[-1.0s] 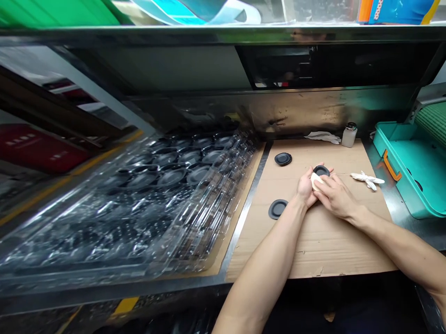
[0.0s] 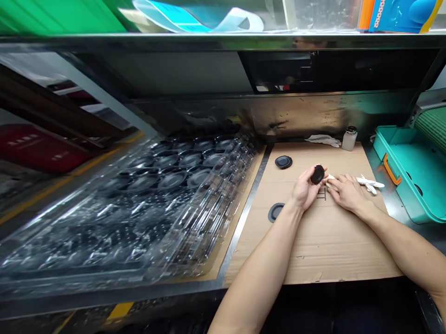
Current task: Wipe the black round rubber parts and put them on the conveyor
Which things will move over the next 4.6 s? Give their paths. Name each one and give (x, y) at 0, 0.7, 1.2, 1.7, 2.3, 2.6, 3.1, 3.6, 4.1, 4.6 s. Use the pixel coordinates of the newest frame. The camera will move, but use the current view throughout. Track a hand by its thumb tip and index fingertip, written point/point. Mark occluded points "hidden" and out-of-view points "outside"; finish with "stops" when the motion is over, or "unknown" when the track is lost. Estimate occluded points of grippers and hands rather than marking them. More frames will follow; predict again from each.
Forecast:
black round rubber part: (317, 174) (325, 176) (324, 178) (278, 161) (287, 163) (284, 169) (348, 257) (341, 280) (338, 291) hidden
black round rubber part: (284, 162) (284, 162) (284, 162) (284, 162) (284, 162) (285, 177) hidden hidden hidden hidden
left hand: (316, 168)/(319, 164) (334, 179)/(317, 155) (327, 173)/(327, 178) (279, 158)/(279, 154) (296, 172)/(288, 159) (292, 176)/(289, 167) (356, 288)/(354, 247) (360, 320)/(354, 295) (351, 296)/(344, 282) (338, 271)/(337, 275)
right hand: (329, 189)/(328, 183) (332, 187)/(332, 186) (330, 188)/(329, 183) (330, 190)/(329, 186) (334, 195)/(333, 185) outside outside/(445, 248) outside outside outside

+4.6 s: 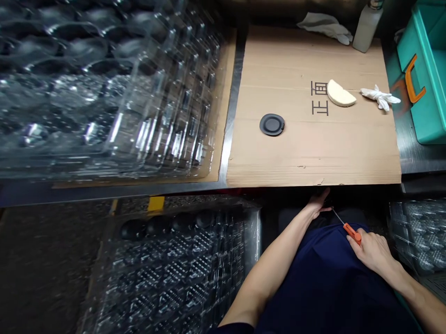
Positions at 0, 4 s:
left hand: (331, 187)/(329, 191) outside

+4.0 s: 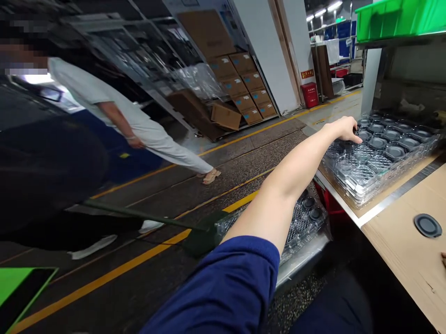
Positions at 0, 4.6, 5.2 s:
left hand: (360, 144)/(357, 131) outside outside

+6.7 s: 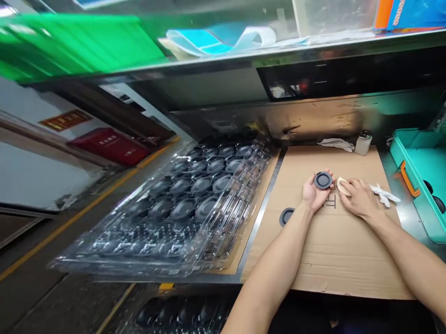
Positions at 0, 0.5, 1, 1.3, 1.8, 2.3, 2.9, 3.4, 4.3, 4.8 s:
black round rubber part: (323, 180) (322, 181) (332, 182) (333, 183) (333, 183) (319, 177) (329, 188) (339, 199) (334, 193) (332, 191)
cream half-round sponge: (343, 186) (343, 182) (327, 189) (347, 179) (342, 175) (340, 191) (346, 198) stops
small twisted white cloth: (384, 195) (384, 195) (384, 195) (384, 195) (384, 195) (384, 195) (344, 188) (342, 191) (359, 207) (343, 185)
left hand: (316, 173)/(328, 168) (316, 174)/(325, 169) (324, 176)/(334, 175) (326, 176)/(335, 172) (327, 175)/(335, 173) (308, 168)/(321, 168) (319, 169)/(339, 187) (337, 177)/(343, 202) (331, 175)/(343, 194) (325, 171)/(342, 190)
right hand: (341, 193)/(339, 183) (339, 188)/(340, 177) (329, 193)/(326, 185) (341, 184)/(348, 168) (338, 182)/(341, 170) (342, 184)/(342, 180) (346, 185)/(346, 187) (346, 191)/(345, 196) (352, 188)/(352, 191) (346, 184)/(343, 184)

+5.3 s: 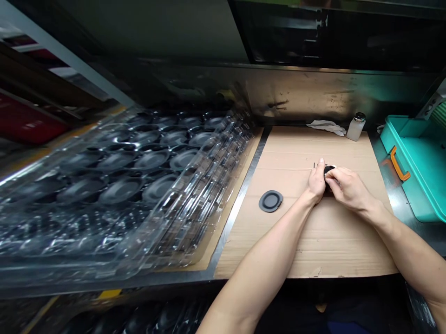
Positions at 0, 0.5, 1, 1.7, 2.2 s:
black round rubber part: (329, 173) (327, 172) (315, 165) (320, 165) (329, 162)
cream half-round sponge: (340, 180) (340, 180) (340, 166) (342, 165) (375, 144)
small twisted white cloth: (330, 173) hidden hidden hidden (357, 186)
left hand: (324, 154)/(333, 173) (315, 154)/(333, 167) (301, 148)/(324, 157) (316, 148)/(323, 156) (342, 169)/(324, 143)
right hand: (330, 177)/(329, 181) (345, 171)/(343, 175) (337, 176)/(335, 170) (340, 170)/(336, 165) (367, 148)/(371, 141)

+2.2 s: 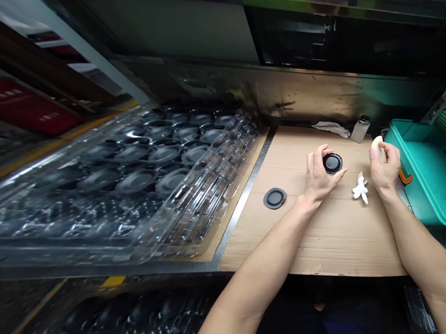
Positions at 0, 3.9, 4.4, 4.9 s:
cream half-round sponge: (378, 148) hidden (353, 166) hidden

